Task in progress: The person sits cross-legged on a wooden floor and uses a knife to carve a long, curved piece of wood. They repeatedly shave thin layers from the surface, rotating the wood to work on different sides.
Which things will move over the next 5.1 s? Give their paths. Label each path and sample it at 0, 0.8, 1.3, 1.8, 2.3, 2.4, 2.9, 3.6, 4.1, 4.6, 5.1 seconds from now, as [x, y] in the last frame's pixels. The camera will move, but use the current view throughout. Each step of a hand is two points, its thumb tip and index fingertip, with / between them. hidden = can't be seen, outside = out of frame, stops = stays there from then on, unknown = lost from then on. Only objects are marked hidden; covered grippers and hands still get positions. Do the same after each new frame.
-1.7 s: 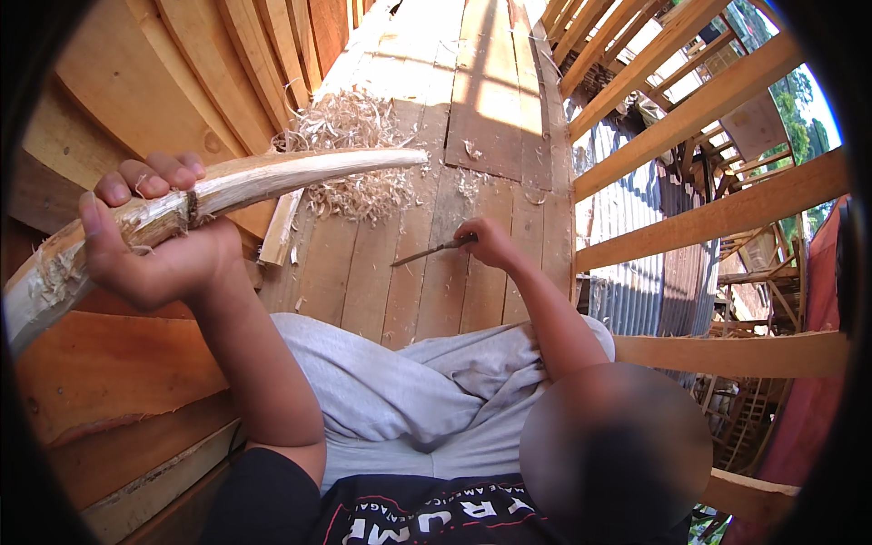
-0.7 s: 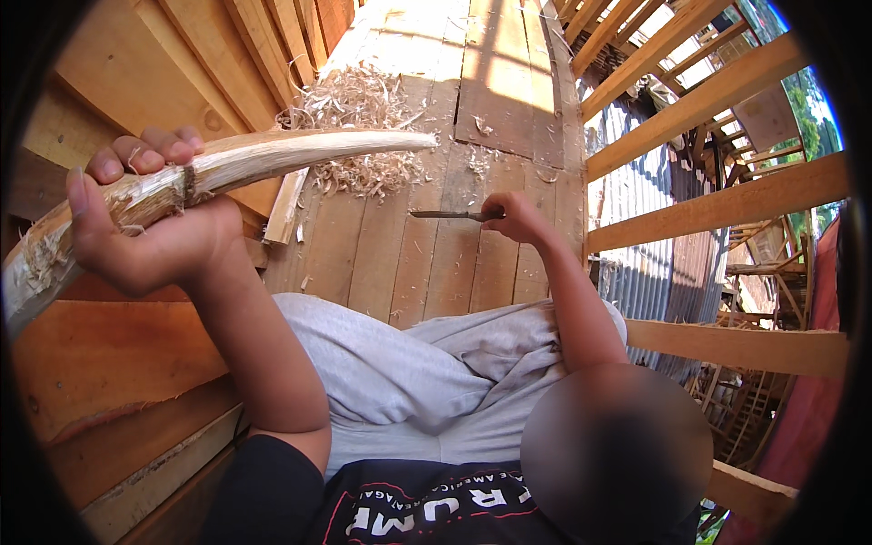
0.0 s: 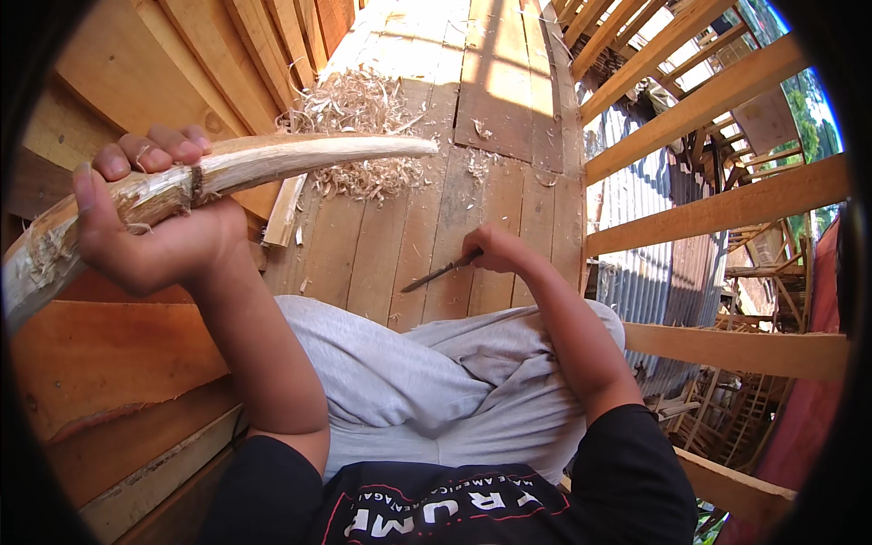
long curved piece of wood: [195, 184] [189, 187] [189, 188] [187, 192] [185, 190] [187, 187] [191, 185] [186, 189] [185, 192] [181, 191] [149, 221]
carving knife: [446, 270] [487, 286] [485, 206] [450, 264] [502, 226] [506, 196] [524, 192] [510, 218] [491, 186] [487, 172] [489, 202]
left hand: [83, 186]/[122, 172] [80, 188]/[118, 175] [81, 187]/[117, 173] [76, 195]/[114, 178] [79, 194]/[114, 181] [80, 191]/[115, 180] [83, 189]/[118, 176] [82, 188]/[120, 174] [79, 193]/[117, 179] [80, 195]/[113, 183] [45, 247]/[80, 216]
right hand: [473, 264]/[468, 252] [515, 264]/[507, 252] [512, 239]/[508, 226] [483, 258]/[476, 245] [528, 223]/[523, 210] [531, 208]/[529, 197] [519, 198]/[520, 191] [509, 219]/[513, 203] [495, 200]/[498, 180] [482, 183]/[487, 163] [473, 223]/[477, 202]

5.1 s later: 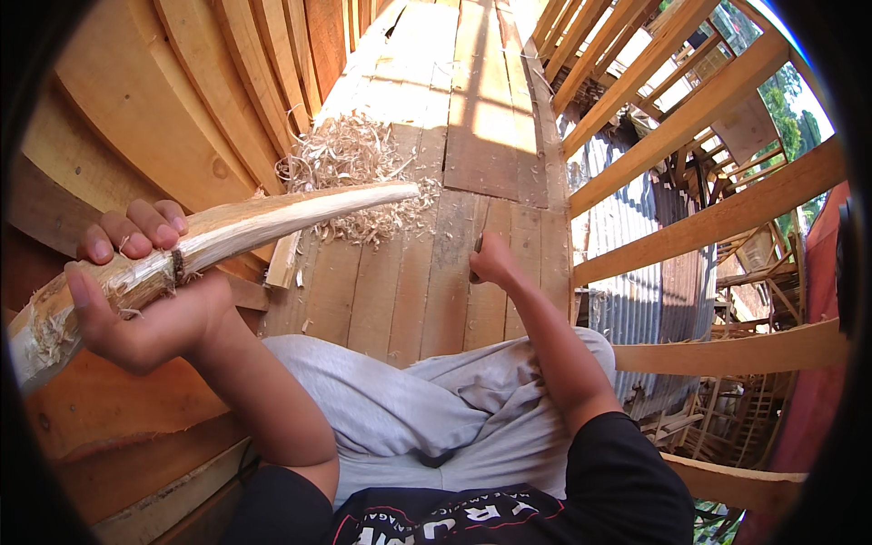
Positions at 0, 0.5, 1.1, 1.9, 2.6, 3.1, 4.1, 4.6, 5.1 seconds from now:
long curved piece of wood: [177, 263] [176, 263] [180, 259] [183, 255] [192, 253] [178, 254] [172, 253] [173, 248] [168, 259]
carving knife: [480, 241] [444, 278] [429, 252] [453, 195] [469, 222] stops
pile of curly wood shavings: [354, 174] [354, 174] [354, 174] [354, 174] [354, 174] [344, 167] [316, 165] [315, 160] [299, 161]
left hand: [74, 277]/[107, 252] [73, 277]/[106, 253] [76, 271]/[110, 246] [83, 264]/[115, 246] [87, 262]/[120, 243] [93, 266]/[118, 237] [92, 260]/[116, 225] stops
right hand: [465, 262]/[468, 241] [440, 289]/[443, 273] [450, 274]/[448, 264] [475, 218]/[474, 214] [457, 235]/[465, 219] [402, 219]/[433, 191] [383, 181]/[390, 163] [386, 167]/[394, 152] [406, 191]/[413, 180]

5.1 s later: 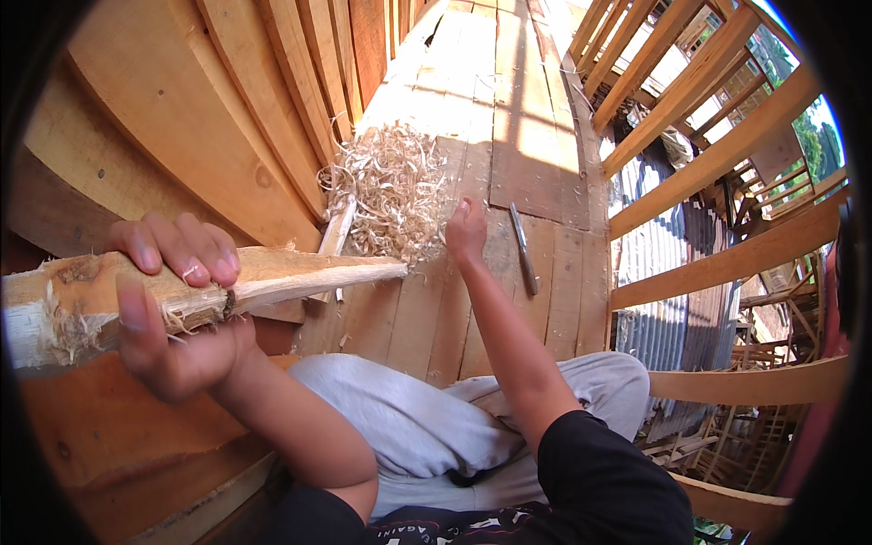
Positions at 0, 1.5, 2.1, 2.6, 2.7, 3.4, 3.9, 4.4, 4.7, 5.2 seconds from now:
long curved piece of wood: [225, 292] [208, 317] [254, 342] [411, 265] [407, 266] [363, 234] [371, 239] [356, 242] stops
carving knife: [523, 249] [523, 249] [519, 235] [552, 236] [546, 253] [507, 254] [508, 252] [472, 248] [497, 245] [478, 243]
left hand: [123, 298]/[149, 249] [106, 358]/[134, 291] [146, 356]/[160, 278] [374, 242]/[356, 212] [367, 248]/[348, 212] [275, 228]/[305, 199] [283, 236]/[313, 204] [271, 235]/[298, 207] [259, 236]/[293, 203] [259, 236]/[292, 204]
right hand: [454, 207]/[461, 196] [387, 193]/[431, 180] [503, 239]/[509, 236] [529, 250]/[535, 246] [524, 254]/[525, 255] [474, 258]/[475, 273] [475, 255]/[475, 271] [458, 256]/[461, 272] [472, 253]/[471, 268] [462, 247]/[463, 267]

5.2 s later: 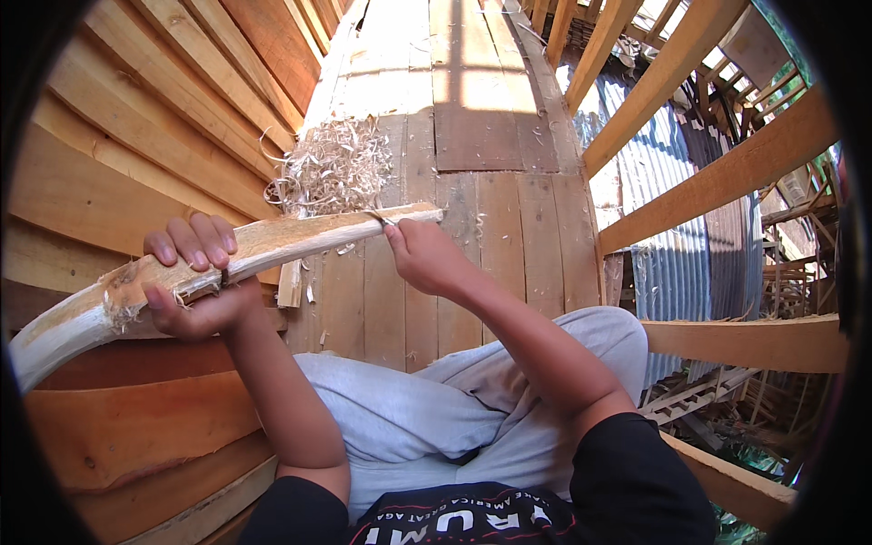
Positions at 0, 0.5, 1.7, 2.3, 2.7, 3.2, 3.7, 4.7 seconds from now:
long curved piece of wood: [222, 267] [217, 264] [217, 262] [221, 257] [219, 259] [216, 248] [217, 251] [215, 261]
carving knife: [384, 222] [373, 229] [375, 232] [392, 214] [401, 215] [378, 208] [398, 220] [350, 225]
left hand: [144, 289]/[172, 252] [146, 285]/[171, 254] [144, 272]/[171, 247] [145, 268]/[174, 247] [143, 268]/[171, 245] [141, 240]/[170, 239] [143, 243]/[171, 247] [143, 255]/[172, 249]
right hand: [400, 225]/[412, 244] [396, 236]/[409, 249] [401, 227]/[413, 243] [412, 224]/[421, 243] [420, 225]/[430, 241] [407, 225]/[417, 241] [408, 223]/[418, 237] [401, 225]/[412, 241]

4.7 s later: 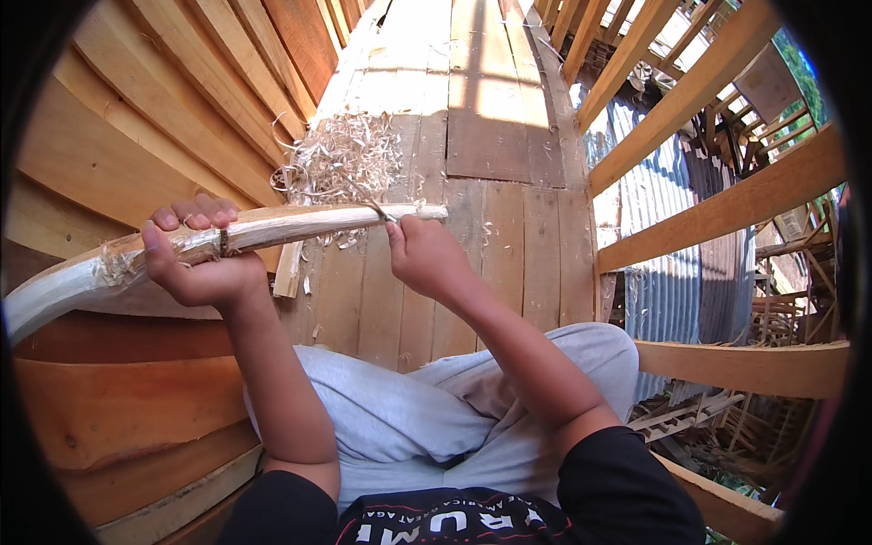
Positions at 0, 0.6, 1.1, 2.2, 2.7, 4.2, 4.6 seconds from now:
carving knife: [383, 215] [452, 215] [437, 214] [401, 203] [435, 215] [390, 219] [392, 218]
left hand: [146, 225]/[177, 222] [148, 227]/[178, 212] [147, 234]/[178, 212] [145, 249]/[178, 218] stops
right hand: [408, 224]/[416, 241] [447, 223]/[455, 235] [441, 224]/[447, 243] [410, 224]/[419, 248] [437, 223]/[444, 237] [409, 226]/[420, 246] [409, 229]/[422, 249]

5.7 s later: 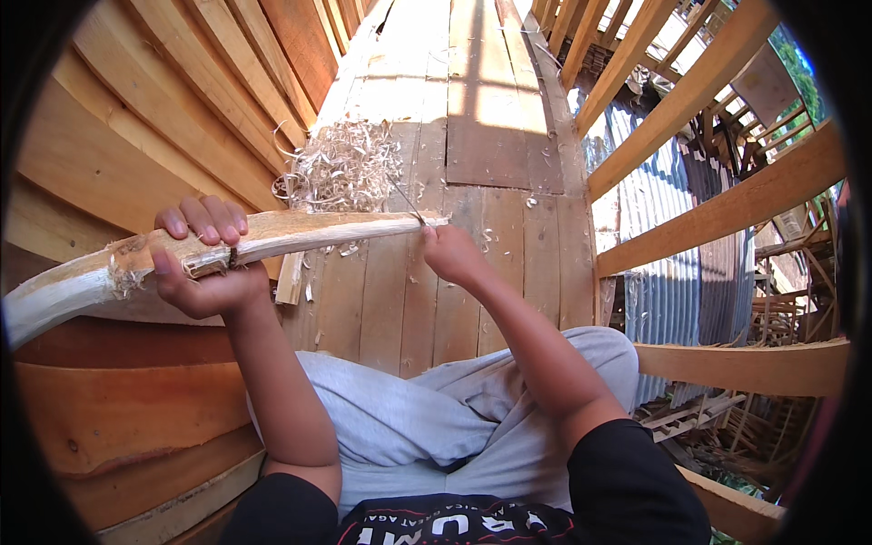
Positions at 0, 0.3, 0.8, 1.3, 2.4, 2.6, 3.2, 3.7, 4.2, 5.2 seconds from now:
long curved piece of wood: [232, 249] [226, 253] [233, 250] [232, 251] [227, 248] [227, 246] [230, 246] [231, 242] [234, 256] [271, 264]
carving knife: [420, 219] [393, 227] [431, 225] [437, 219] [420, 223] [429, 227] [443, 226] [434, 217] [443, 230] [424, 211]
left hand: [154, 255]/[183, 230] [149, 258]/[179, 234] [155, 260]/[184, 235] [151, 258]/[183, 229] [149, 249]/[176, 231] [147, 243]/[178, 226] [145, 243]/[177, 228] [150, 237]/[181, 224] [156, 257]/[186, 232] [204, 265]/[216, 236]
right hand: [429, 229]/[436, 247] [407, 239]/[419, 257] [430, 231]/[438, 250] [442, 231]/[449, 249] [425, 242]/[433, 259] [436, 240]/[442, 257] [441, 240]/[451, 260] [445, 236]/[452, 256] [454, 242]/[463, 263] [432, 229]/[441, 246]

